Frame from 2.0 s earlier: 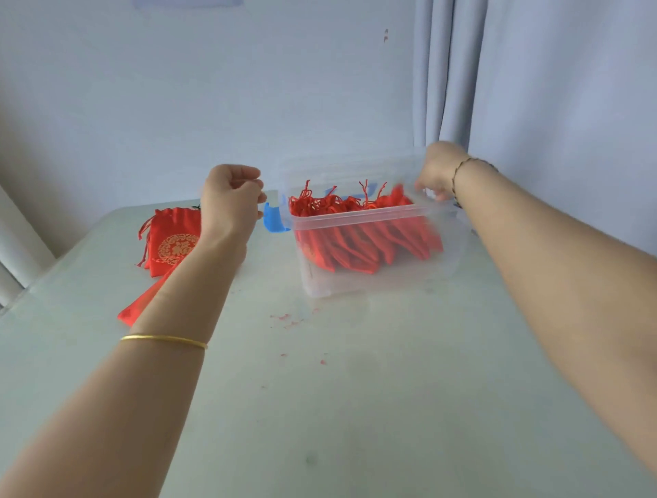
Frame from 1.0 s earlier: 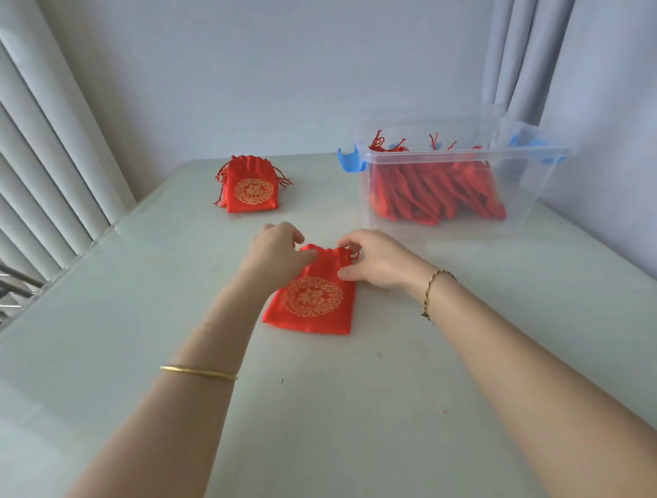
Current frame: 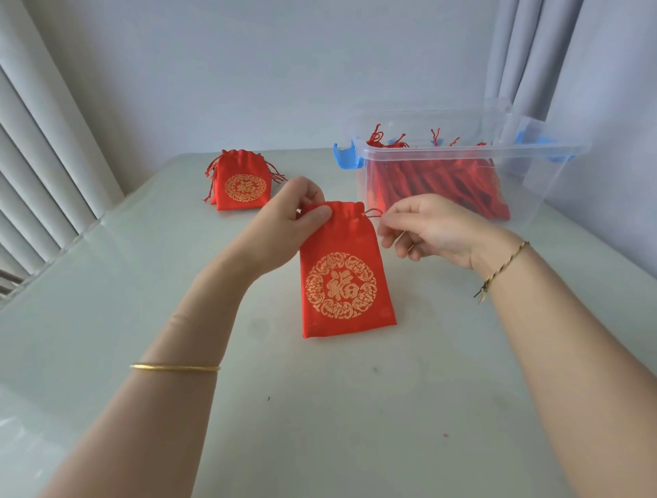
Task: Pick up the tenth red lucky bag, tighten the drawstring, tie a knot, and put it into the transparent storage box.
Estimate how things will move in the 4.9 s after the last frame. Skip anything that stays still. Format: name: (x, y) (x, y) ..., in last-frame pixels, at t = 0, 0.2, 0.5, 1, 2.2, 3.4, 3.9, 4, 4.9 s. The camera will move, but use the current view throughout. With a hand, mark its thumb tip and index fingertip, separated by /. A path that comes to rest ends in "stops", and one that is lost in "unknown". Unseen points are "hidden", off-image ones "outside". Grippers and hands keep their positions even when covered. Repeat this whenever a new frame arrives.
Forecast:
red drawstring lucky bag: (343, 273) (357, 279) (363, 277) (367, 271) (336, 255) (378, 269) (356, 263) (363, 266) (317, 245)
left hand: (327, 204)/(324, 204) (327, 217)/(325, 214) (313, 230)/(320, 232) (299, 228)/(302, 235) (301, 119)/(330, 132) (361, 179)/(377, 158) (348, 161)/(366, 119) (350, 160)/(364, 132) (298, 144)/(299, 168)
right hand: (380, 219)/(381, 234) (388, 202)/(385, 216) (393, 199)/(392, 214) (412, 192)/(408, 211) (390, 111)/(383, 148) (374, 147)/(359, 169) (351, 169)/(344, 185) (362, 161)/(360, 181) (384, 159)/(384, 187)

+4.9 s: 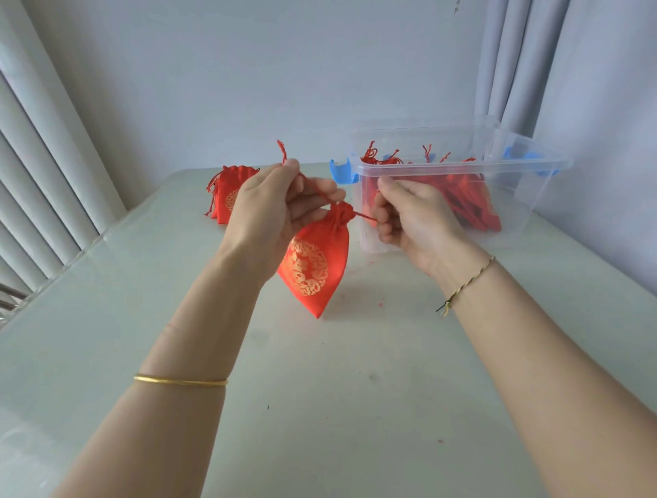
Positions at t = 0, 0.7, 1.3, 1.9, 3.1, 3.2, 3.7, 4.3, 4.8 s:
red drawstring lucky bag: (313, 259) (340, 269) (336, 268) (330, 264) (338, 261) (333, 262) (431, 226) (486, 157) (471, 176)
left hand: (295, 163)/(297, 186) (341, 203)/(346, 218) (330, 197)/(331, 206) (306, 183)/(301, 173) (315, 192)/(317, 198) (315, 194)/(320, 202) (398, 144)/(405, 154) (370, 119)/(379, 109) (262, 193)/(272, 179)
right hand: (376, 176)/(377, 202) (363, 190)/(357, 195) (330, 216)/(338, 202) (338, 204)/(338, 211) (370, 205)/(373, 205) (367, 206)/(367, 211) (436, 198)/(435, 205) (482, 142)/(487, 144) (357, 145)/(333, 139)

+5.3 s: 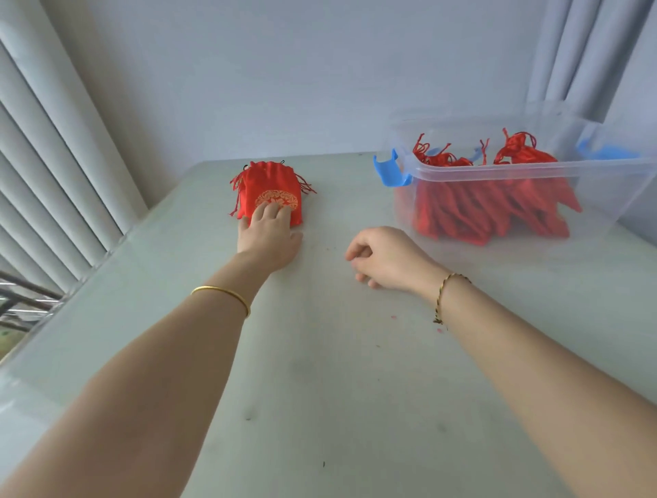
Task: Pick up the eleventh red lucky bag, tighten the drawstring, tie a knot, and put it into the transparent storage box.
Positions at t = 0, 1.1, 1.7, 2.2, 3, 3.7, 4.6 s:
red drawstring lucky bag: (271, 195) (376, 302) (406, 328) (425, 330) (407, 297) (387, 276) (402, 287)
left hand: (297, 228)/(287, 202) (352, 272)/(349, 257) (403, 279)/(409, 262) (394, 283)/(390, 253) (336, 238)/(337, 253) (351, 136)/(370, 176) (424, 188)/(429, 197)
right hand: (362, 258)/(348, 260) (422, 262)/(409, 256) (469, 255)/(442, 265) (461, 217)/(466, 247) (483, 223)/(494, 251) (506, 149)/(511, 176) (441, 187)/(463, 222)

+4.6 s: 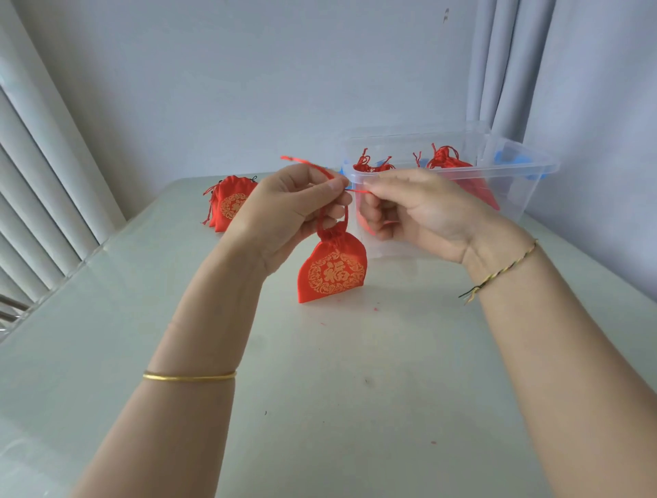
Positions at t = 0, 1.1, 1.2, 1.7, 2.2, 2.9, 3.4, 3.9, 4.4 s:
red drawstring lucky bag: (333, 266) (358, 283) (377, 271) (326, 249) (373, 283) (371, 268) (357, 274) (344, 273) (350, 260)
left hand: (341, 185)/(343, 191) (344, 198)/(356, 185) (338, 195)/(352, 193) (298, 177)/(300, 189) (364, 225)/(360, 233) (339, 209)/(344, 216) (309, 194)/(308, 178) (351, 209)/(349, 205) (324, 203)/(327, 204)
right hand: (355, 184)/(369, 209) (365, 190)/(361, 207) (376, 181)/(378, 205) (382, 219)/(392, 230) (357, 171)/(356, 203) (340, 228)/(347, 213) (352, 213)/(353, 218) (349, 210)/(357, 214) (370, 212)/(369, 210)

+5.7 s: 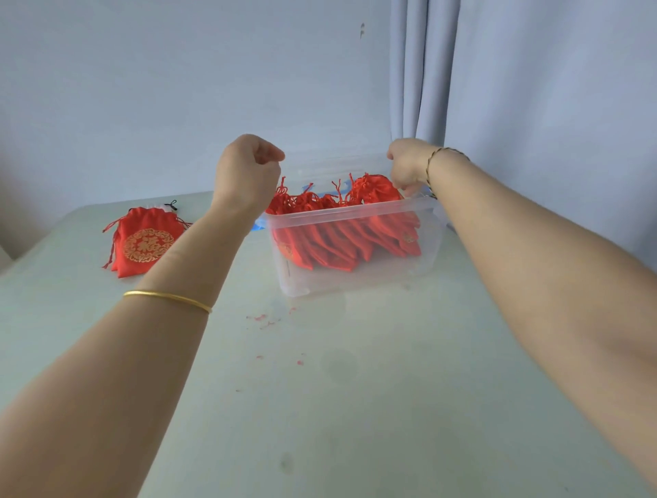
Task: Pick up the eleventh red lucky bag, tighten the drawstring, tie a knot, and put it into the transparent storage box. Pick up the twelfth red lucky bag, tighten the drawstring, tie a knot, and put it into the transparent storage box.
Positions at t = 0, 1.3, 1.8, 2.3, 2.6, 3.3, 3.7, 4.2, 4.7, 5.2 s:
red drawstring lucky bag: hidden (140, 248) (220, 376) (232, 389) (222, 397) (236, 378) (237, 370) (228, 359) (198, 314) (144, 449)
left hand: (261, 168)/(278, 154) (152, 272)/(153, 251) (238, 342)/(239, 349) (238, 320)/(229, 316) (235, 311)/(233, 304) (211, 312)/(220, 304) (186, 293)/(192, 299) (164, 263)/(163, 297) (102, 233)/(75, 252) (201, 224)/(226, 236)
right hand: (398, 179)/(393, 167) (247, 287)/(234, 274) (267, 289)/(263, 274) (281, 303)/(268, 285) (289, 289)/(260, 293) (286, 252)/(291, 275) (300, 259)/(309, 282) (310, 228)/(319, 259) (335, 222)/(335, 229) (252, 178)/(242, 245)

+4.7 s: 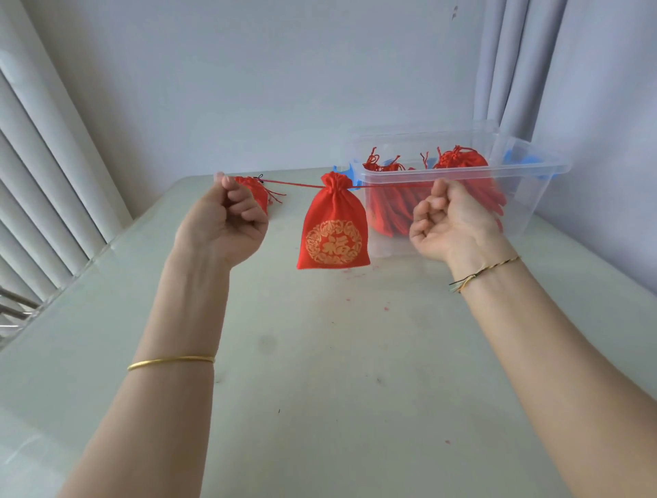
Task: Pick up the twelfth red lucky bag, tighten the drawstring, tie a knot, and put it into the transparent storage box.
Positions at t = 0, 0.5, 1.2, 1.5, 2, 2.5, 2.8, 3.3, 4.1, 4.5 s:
red drawstring lucky bag: (334, 229) (330, 289) (334, 288) (348, 267) (356, 283) (355, 278) (360, 265) (363, 273) (354, 270) (351, 268)
left hand: (239, 175)/(230, 182) (338, 158)/(356, 171) (350, 170)/(360, 176) (343, 182)/(356, 172) (351, 188)/(376, 153) (333, 179)/(345, 176) (298, 182)/(303, 204) (369, 211)/(372, 222) (349, 197)/(355, 205) (338, 195)/(341, 202)
right hand: (433, 181)/(437, 183) (386, 119)/(379, 171) (366, 161)/(367, 188) (350, 198)/(374, 225) (353, 192)/(345, 201) (385, 160)/(399, 191) (407, 165)/(418, 190) (399, 143)/(406, 175) (348, 217)/(362, 200) (343, 209)/(342, 208)

